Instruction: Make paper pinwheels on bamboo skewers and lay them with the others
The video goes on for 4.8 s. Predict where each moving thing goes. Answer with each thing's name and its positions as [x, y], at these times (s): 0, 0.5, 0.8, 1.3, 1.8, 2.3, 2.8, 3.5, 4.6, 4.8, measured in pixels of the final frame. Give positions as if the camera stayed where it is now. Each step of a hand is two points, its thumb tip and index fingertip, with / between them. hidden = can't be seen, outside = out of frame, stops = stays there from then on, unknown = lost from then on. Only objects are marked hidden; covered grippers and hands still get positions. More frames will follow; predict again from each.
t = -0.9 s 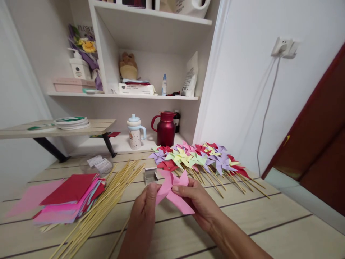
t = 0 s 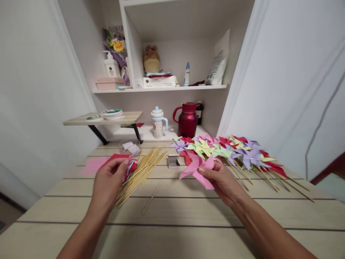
pink paper pinwheel: [198, 170] [193, 176] [194, 175] [193, 175] [194, 173] [200, 161] [203, 164] [190, 189] [195, 187] [195, 187]
bamboo skewer: [151, 199] [151, 199] [151, 199] [159, 186] [164, 182] [184, 184] [181, 177] [179, 172] [188, 179] [189, 179]
left hand: [131, 162]/[131, 162] [128, 189]/[131, 191] [138, 186]/[138, 190] [152, 189]/[156, 193] [158, 181]/[161, 183] [178, 185]/[182, 186] [176, 178]/[180, 178] [180, 173]/[182, 173] [185, 184]/[187, 179] [187, 181]/[189, 180]
right hand: [198, 170]/[200, 168] [192, 175]/[193, 172] [192, 175]/[192, 171] [193, 175]/[192, 171] [194, 175]/[193, 169] [204, 163]/[202, 158] [202, 165]/[201, 160] [192, 182]/[191, 184] [197, 179]/[196, 181] [197, 179]/[196, 182]

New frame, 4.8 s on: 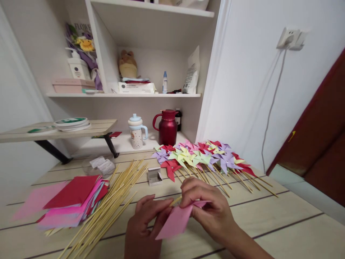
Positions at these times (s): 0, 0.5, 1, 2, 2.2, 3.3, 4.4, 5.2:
pink paper pinwheel: [180, 218] [180, 217] [178, 218] [179, 225] [179, 226] [181, 228] [183, 227] [183, 226]
bamboo skewer: [172, 204] [173, 203] [173, 203] [174, 207] [173, 208] [176, 213] stops
left hand: [170, 208]/[173, 204] [167, 207]/[171, 203] [169, 210]/[172, 202] [163, 221]/[172, 209] [166, 234]/[173, 209] [164, 228]/[174, 212] [164, 230]/[174, 212] [164, 216]/[174, 205]
right hand: [182, 205]/[181, 209] [182, 204]/[181, 208] [181, 204]/[180, 208] [185, 212]/[193, 211] [185, 213]/[186, 197] [188, 213]/[185, 216] [187, 213]/[187, 201] [186, 208]/[188, 216]

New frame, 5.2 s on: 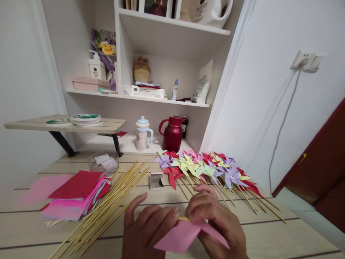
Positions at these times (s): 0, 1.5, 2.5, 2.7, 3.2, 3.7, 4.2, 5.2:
pink paper pinwheel: [187, 235] [185, 188] [160, 175] [155, 173] [158, 174] [162, 170] [155, 176] [156, 176]
bamboo skewer: [181, 218] [169, 205] [158, 204] [155, 204] [159, 203] [165, 200] [157, 202] [158, 201]
left hand: [168, 222]/[178, 212] [171, 210]/[172, 211] unknown
right hand: [191, 217]/[193, 225] [190, 198]/[193, 174] [162, 212]/[161, 217] [157, 220]/[155, 219] [156, 219]/[159, 228] [161, 210]/[165, 218] [157, 220]/[162, 227] [157, 221]/[162, 229]

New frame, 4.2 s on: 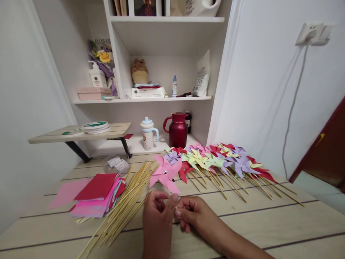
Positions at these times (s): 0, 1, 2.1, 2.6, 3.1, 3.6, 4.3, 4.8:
pink paper pinwheel: [165, 173] [166, 172] [174, 164] [175, 162] [169, 164] [178, 156] [239, 148] [239, 156]
bamboo skewer: [171, 196] [172, 195] [179, 186] [182, 186] [176, 185] [183, 177] [250, 171] [249, 178]
left hand: [173, 194]/[166, 198] [162, 188]/[155, 194] [156, 184]/[158, 194] [156, 185]/[158, 195] [176, 193]/[171, 206] [179, 195]/[175, 204] stops
right hand: [173, 213]/[178, 219] [173, 213]/[178, 220] [181, 196]/[184, 205] [185, 195]/[186, 202] [178, 199]/[182, 206] [184, 189]/[188, 196] [249, 177]/[253, 183] [246, 185]/[246, 189]

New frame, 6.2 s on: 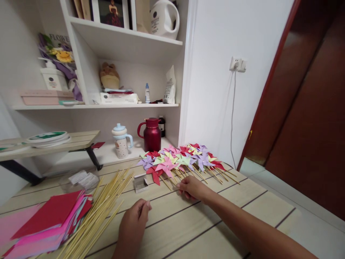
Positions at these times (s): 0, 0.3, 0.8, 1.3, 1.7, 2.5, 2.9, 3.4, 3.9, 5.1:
pink paper pinwheel: [167, 166] [167, 167] [167, 167] [167, 167] [169, 168] [165, 171] [163, 171] [177, 159] [175, 157] [172, 157]
bamboo skewer: [174, 181] [176, 181] [175, 181] [173, 181] [175, 182] [173, 185] [173, 183] [183, 172] [184, 172] [180, 172]
left hand: [149, 202]/[150, 212] [150, 202]/[151, 212] [149, 202]/[151, 212] [150, 204]/[152, 215] [149, 204]/[151, 214] [150, 204]/[152, 214] [150, 204]/[152, 215] [152, 207]/[156, 205] [165, 195]/[173, 183] [168, 195]/[160, 191]
right hand: [176, 185]/[180, 195] [179, 182]/[183, 189] [175, 185]/[179, 188] [174, 188]/[177, 190] [176, 188]/[179, 190] [173, 187]/[178, 189] [176, 186]/[178, 189] [182, 172]/[184, 179] [184, 173]/[187, 178] [179, 176]/[183, 183]

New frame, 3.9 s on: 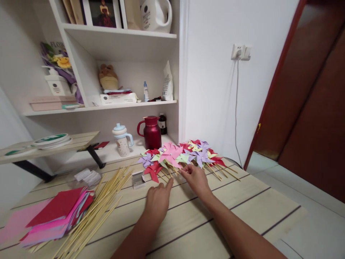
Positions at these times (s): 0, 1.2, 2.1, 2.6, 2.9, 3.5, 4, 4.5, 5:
pink paper pinwheel: [171, 155] [169, 155] [161, 168] [159, 169] stops
bamboo skewer: [180, 169] [176, 169] [169, 179] [167, 180] [168, 186] stops
left hand: [161, 192]/[170, 180] [164, 191]/[157, 188] [157, 192]/[158, 192] [158, 191]/[158, 191] [158, 192]/[159, 191] [157, 245]/[160, 242] [63, 221]/[77, 206] [58, 223]/[67, 207] [51, 222]/[61, 215]
right hand: [181, 170]/[184, 175] [175, 173]/[179, 180] [171, 182]/[174, 186] [168, 182]/[174, 186] [172, 174]/[176, 182] [155, 213]/[158, 217] [135, 243]/[137, 244] [130, 238]/[134, 243] [133, 240]/[133, 245]

